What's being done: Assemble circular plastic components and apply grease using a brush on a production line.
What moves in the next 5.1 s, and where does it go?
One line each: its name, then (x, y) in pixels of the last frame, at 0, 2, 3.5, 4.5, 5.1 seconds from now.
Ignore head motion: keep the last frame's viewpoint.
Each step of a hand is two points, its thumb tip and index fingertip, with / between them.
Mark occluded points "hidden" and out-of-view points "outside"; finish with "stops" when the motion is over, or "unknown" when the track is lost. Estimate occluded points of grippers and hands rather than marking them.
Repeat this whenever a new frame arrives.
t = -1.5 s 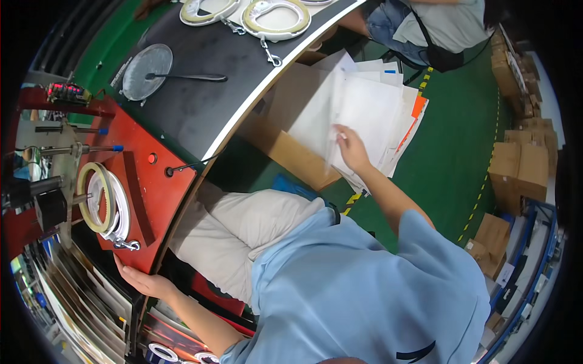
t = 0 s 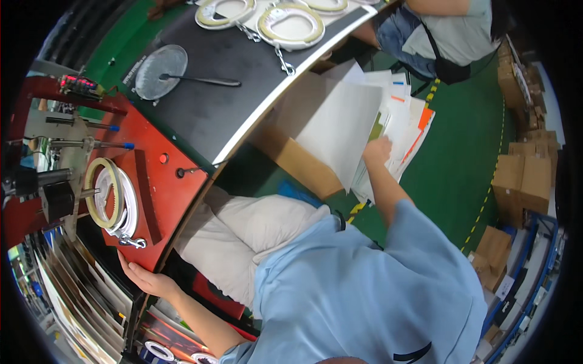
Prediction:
large white cardboard sheet: (375, 130) (442, 108) (398, 145) (286, 28) (291, 22)
thin white paper sheets: (335, 127) (359, 133) stops
left hand: (127, 267)/(119, 253) (146, 272)/(132, 268) (346, 217)/(350, 204) (219, 57)/(189, 50) (248, 54)/(212, 33)
right hand: (373, 141)/(381, 140) (463, 68)/(464, 71) (473, 132)/(459, 123) (380, 10)/(375, 14) (378, 12)/(380, 28)

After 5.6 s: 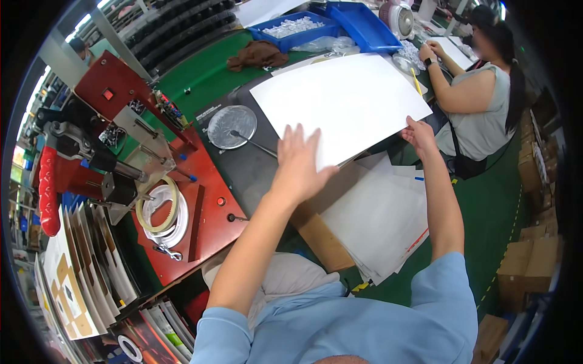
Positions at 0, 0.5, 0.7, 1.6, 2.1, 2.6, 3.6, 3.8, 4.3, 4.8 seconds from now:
large white cardboard sheet: (339, 105) (340, 106) (339, 108) (341, 99) (346, 92) stops
left hand: (326, 165)/(310, 128) (329, 169)/(324, 141) (331, 174)/(327, 147) (310, 241)/(310, 232) (142, 247)/(138, 242) (174, 235)/(165, 232) (165, 245)/(161, 240) (166, 244)/(163, 240) (173, 256)/(164, 246) (168, 257)/(161, 245)
right hand: (407, 115)/(404, 122) (411, 116)/(406, 123) (412, 116)/(407, 122) (387, 127)/(382, 132) (161, 201)/(149, 193) (178, 206)/(166, 200) (181, 218)/(173, 213) (182, 218)/(173, 214) (184, 220)/(173, 216) (184, 232)/(171, 229)

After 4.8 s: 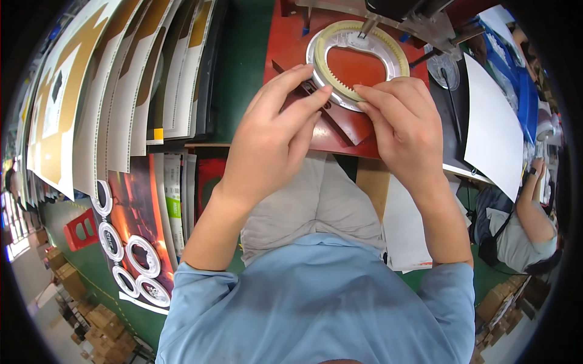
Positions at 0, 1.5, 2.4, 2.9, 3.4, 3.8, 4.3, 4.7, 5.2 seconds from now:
yellowish gear ring with metal clasp: (358, 63) (349, 67) (278, 65) (337, 120) (380, 132) (434, 143) (509, 174) (521, 147) (520, 141)
white plastic ring housing: (357, 67) (349, 73) (278, 67) (337, 122) (381, 133) (434, 145) (508, 173) (520, 147) (519, 141)
left hand: (312, 113)/(325, 92) (324, 52)/(329, 40) (331, 51)/(310, 46) (268, 137)/(286, 118) (304, 158)/(305, 134) (355, 165)/(352, 138) (451, 178)/(448, 165) (404, 226)/(407, 217) (367, 219)/(370, 211)
right hand: (369, 106)/(365, 90) (357, 59)/(375, 32) unknown

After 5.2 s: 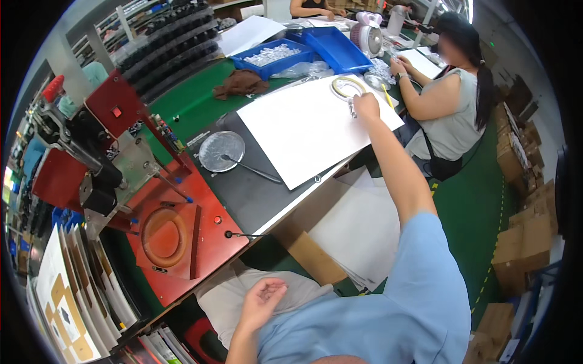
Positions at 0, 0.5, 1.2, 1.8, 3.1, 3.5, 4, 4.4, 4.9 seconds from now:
yellowish gear ring with metal clasp: (348, 88) (319, 106) hidden hidden hidden hidden hidden hidden hidden
white plastic ring housing: (348, 89) (320, 106) hidden hidden hidden hidden hidden hidden hidden
white plastic ring housing: outside outside outside (184, 363) (163, 236) stops
gold and white printed cardboard sheet: (62, 305) (62, 305) (62, 305) (62, 305) (96, 320) (112, 322) (338, 227) (356, 251) (357, 234)
left hand: (287, 289)/(286, 282) (241, 324)/(247, 332) outside outside outside outside (203, 334)/(202, 326) unknown
right hand: (360, 96)/(363, 101) (246, 301)/(244, 305) (244, 314)/(245, 314) (202, 336)/(182, 328) (127, 312)/(122, 301) (205, 297)/(180, 273) (417, 223)/(410, 209) (418, 268)/(416, 261) (397, 234)/(395, 233)

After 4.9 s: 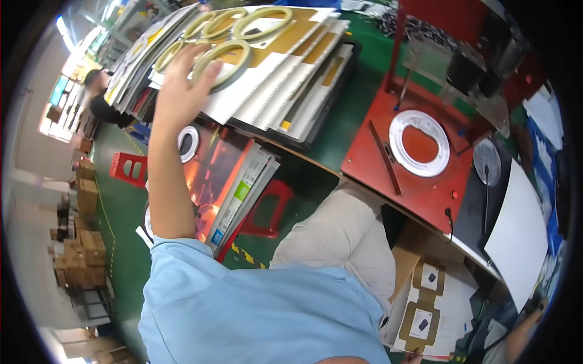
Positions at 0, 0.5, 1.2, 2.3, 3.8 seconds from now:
gold and white printed cardboard sheet: (433, 305) (423, 295) stops
yellowish gear ring with grey strap: (221, 66) (223, 62) (248, 54) (413, 223) (412, 251)
left hand: (219, 61)/(206, 46) (248, 130)/(241, 88) (232, 44)/(227, 31) (371, 206)/(384, 185) (371, 241)/(381, 229)
right hand: (421, 336)/(420, 333) (418, 316)/(415, 320) (417, 263)/(420, 260) (428, 223)/(427, 215) (417, 256)/(432, 245)

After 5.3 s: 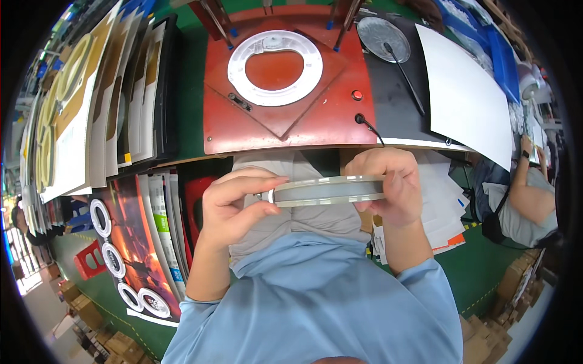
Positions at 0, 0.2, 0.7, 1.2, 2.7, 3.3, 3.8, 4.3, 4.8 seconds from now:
yellowish gear ring with grey strap: (328, 191) (335, 190) (302, 156) (283, 143) (283, 174) (319, 185) (309, 192) (338, 226) (280, 189)
black grease brush: (405, 78) (405, 78) (403, 69) (406, 48) (419, 53) (371, 123) (363, 139) (396, 229) (413, 61)
left hand: (279, 215)/(276, 184) (286, 216)/(283, 186) (256, 177)/(250, 152) (242, 162)/(241, 142) (215, 166)/(218, 139) (240, 161)/(251, 131) (226, 169)/(229, 144) (299, 220)/(321, 212) (212, 183)/(218, 164)
right hand: (381, 183)/(361, 190) (398, 167)/(372, 194) (405, 81)/(409, 74) (410, 62)/(413, 62) (431, 79)/(429, 68) (416, 150)/(412, 127) (412, 177)/(412, 142) (438, 232)/(431, 216) (433, 89)/(425, 77)

